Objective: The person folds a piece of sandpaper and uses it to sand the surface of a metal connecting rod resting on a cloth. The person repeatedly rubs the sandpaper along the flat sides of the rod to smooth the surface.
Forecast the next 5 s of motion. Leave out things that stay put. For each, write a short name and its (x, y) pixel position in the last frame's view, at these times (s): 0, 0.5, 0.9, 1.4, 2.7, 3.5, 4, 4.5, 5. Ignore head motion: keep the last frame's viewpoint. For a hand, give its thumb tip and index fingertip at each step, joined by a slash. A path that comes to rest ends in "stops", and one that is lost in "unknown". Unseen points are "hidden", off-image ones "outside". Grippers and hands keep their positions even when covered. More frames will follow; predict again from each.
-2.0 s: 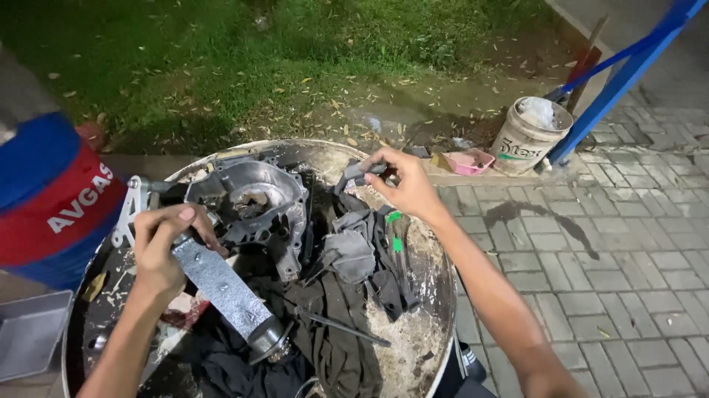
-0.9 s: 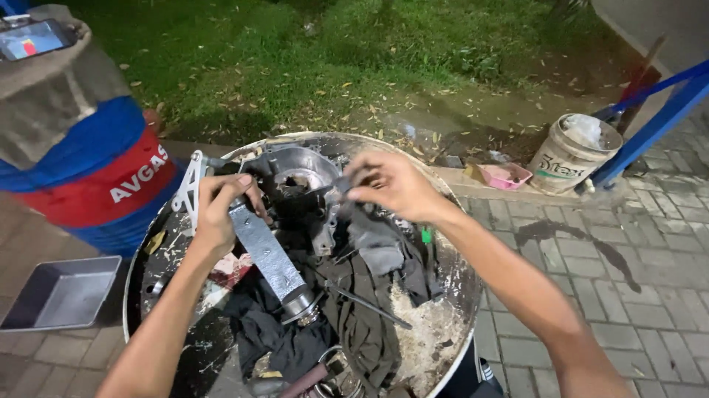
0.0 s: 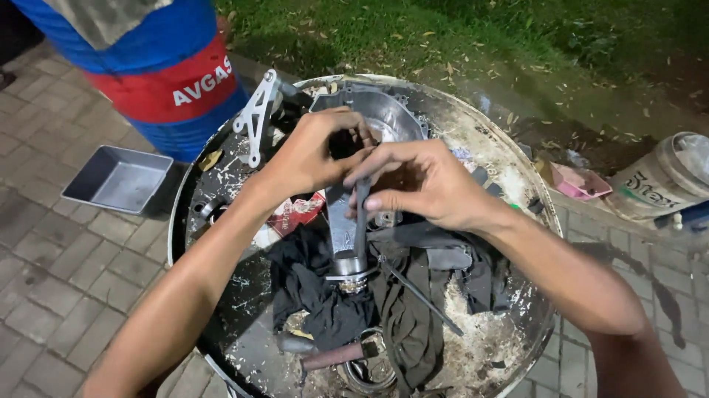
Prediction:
dark grey sandpaper sheet: (361, 205) (390, 163) (380, 171) (386, 173) (379, 139) (377, 175) (373, 195) stops
left hand: (373, 153)/(367, 143) (385, 195)/(383, 148) (378, 188)/(356, 172) (379, 190)/(371, 183) (333, 142)/(322, 139) (334, 166)/(338, 111) (376, 174)/(377, 168) stops
right hand: (364, 205)/(350, 178) (388, 161)/(399, 137) (392, 180)/(389, 161) (399, 176)/(409, 146) (414, 140)/(436, 125) (415, 165)/(437, 160) (383, 174)/(387, 158) (386, 172)/(388, 158) (380, 186)/(386, 161)

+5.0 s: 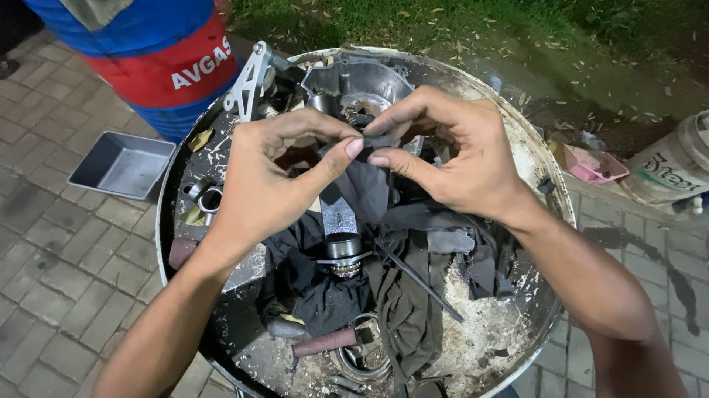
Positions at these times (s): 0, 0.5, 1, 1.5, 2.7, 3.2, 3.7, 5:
dark grey sandpaper sheet: (361, 175) (359, 176) (366, 184) (359, 188) (379, 198) (378, 211) (377, 222) (381, 174)
left hand: (359, 146)/(363, 138) (361, 154)/(362, 147) (353, 166)/(356, 159) (352, 166)/(355, 164) (376, 187)/(384, 178) (384, 210)/(390, 206) (390, 213)/(368, 232) (363, 160)/(342, 150)
right hand: (370, 160)/(375, 131) (370, 157)/(375, 135) (375, 166)/(372, 155) (373, 170)/(361, 167) (398, 186)/(358, 162) (393, 203)/(389, 218) (387, 213)/(416, 233) (408, 167)/(422, 163)

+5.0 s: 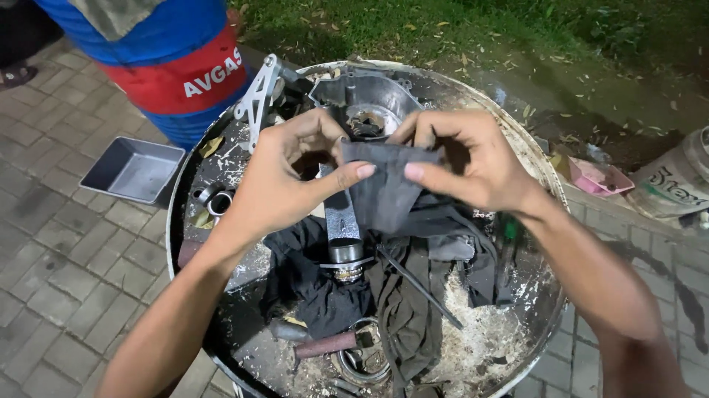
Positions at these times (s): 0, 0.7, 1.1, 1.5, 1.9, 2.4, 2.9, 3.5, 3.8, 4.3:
dark grey sandpaper sheet: (383, 182) (388, 149) (378, 139) (389, 127) (393, 125) (394, 118) (417, 127) (439, 92) (451, 93) (443, 110)
left hand: (367, 169)/(347, 159) (361, 166)/(353, 154) (354, 149)/(320, 144) (351, 152)/(333, 142) (351, 153)/(339, 133) (349, 154)/(346, 119) (334, 135)/(331, 117) (269, 80)/(275, 92) (287, 88)/(291, 114) (277, 94)/(281, 113)
right hand: (410, 176)/(423, 173) (403, 135)/(423, 115) (412, 124)/(433, 96) (417, 109)/(445, 81) (422, 101)/(450, 78) (428, 94)/(456, 73) (421, 138)/(422, 110) (441, 97)/(453, 92) (459, 99)/(464, 93) (420, 123)/(442, 106)

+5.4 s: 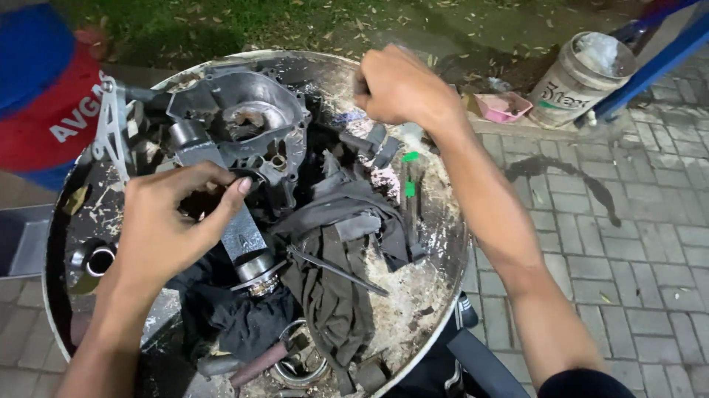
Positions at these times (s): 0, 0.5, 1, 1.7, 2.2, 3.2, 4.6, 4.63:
flat metal rod with cylindrical ends: (227, 210) (227, 210) (227, 210) (227, 210) (227, 210) (201, 201) (200, 217) (201, 217)
small folded grey and tan sandpaper: (374, 138) (377, 135) (302, 128) (243, 142) (230, 156) (233, 237) (240, 207) (240, 200)
left hand: (245, 185)/(242, 182) (252, 194)/(250, 195) (230, 139)/(228, 121) (177, 134)/(196, 143) (131, 89)/(154, 104) (207, 120)/(217, 128) (199, 127)/(211, 149) (200, 127)/(209, 150)
right hand: (364, 106)/(365, 116) (371, 153)/(380, 107) (300, 126)/(303, 117) (246, 150)/(231, 123) (240, 160)/(204, 145) (252, 288)/(220, 269) (238, 247)/(215, 239) (238, 245)/(218, 233)

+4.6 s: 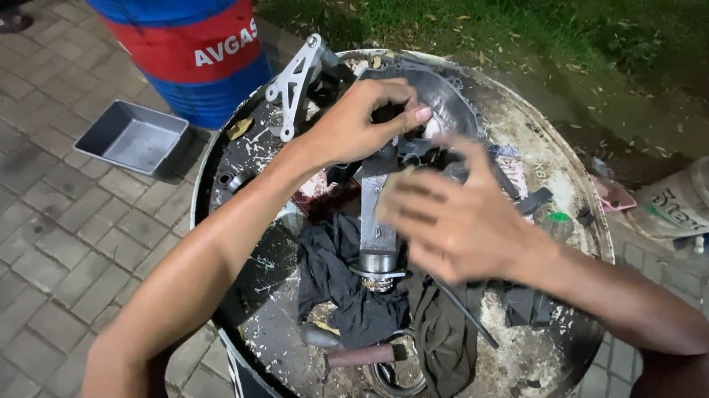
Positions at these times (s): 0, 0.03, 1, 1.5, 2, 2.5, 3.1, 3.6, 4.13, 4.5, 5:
small folded grey and tan sandpaper: (391, 196) (393, 189) (377, 204) (371, 205) (382, 200) (386, 195) (384, 195) (393, 167) (396, 166) (384, 203) (386, 201)
left hand: (429, 113)/(411, 135) (429, 113)/(409, 135) (421, 99)/(421, 120) (424, 101)/(421, 122) (423, 103)/(422, 119) (425, 101)/(421, 119) (423, 102)/(421, 118) (415, 99)/(420, 110) (417, 106)/(416, 116) (418, 103)/(418, 118) (415, 103)/(421, 111)
right hand: (401, 237)/(378, 220) (401, 235)/(381, 215) (396, 247)/(373, 240) (387, 261)/(371, 234) (395, 241)/(380, 233) (393, 238)/(379, 230) (400, 239)/(378, 229) (402, 221)/(380, 186) (394, 229)/(380, 213) (398, 260)/(390, 245) (392, 256)/(392, 240)

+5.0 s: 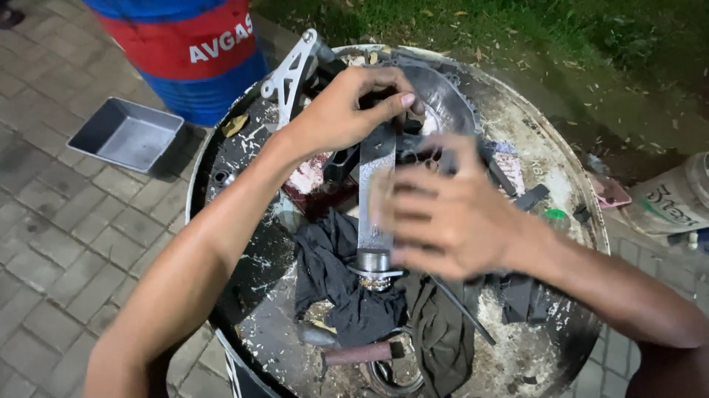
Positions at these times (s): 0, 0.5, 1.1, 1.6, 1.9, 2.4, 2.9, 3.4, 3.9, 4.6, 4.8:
small folded grey and tan sandpaper: (381, 199) (377, 162) (376, 182) (379, 162) (382, 161) (386, 179) (384, 192) (382, 202) (387, 209) (393, 187) (388, 213)
left hand: (411, 100)/(417, 108) (410, 96)/(402, 116) (404, 101)/(413, 116) (404, 101)/(409, 118) (405, 104)/(413, 117) (404, 99)/(405, 124) (405, 100)/(408, 125) (404, 101)/(410, 122) (406, 101)/(409, 125) (404, 104)/(413, 118) (406, 104)/(410, 125)
right hand: (388, 254)/(387, 238) (382, 212)/(368, 190) (382, 262)/(346, 193) (395, 228)/(374, 180) (384, 248)/(368, 188) (390, 230)/(380, 211) (398, 256)/(385, 236) (400, 261)/(399, 245) (400, 260)/(396, 248) (407, 233)/(389, 217) (399, 248)/(387, 237)

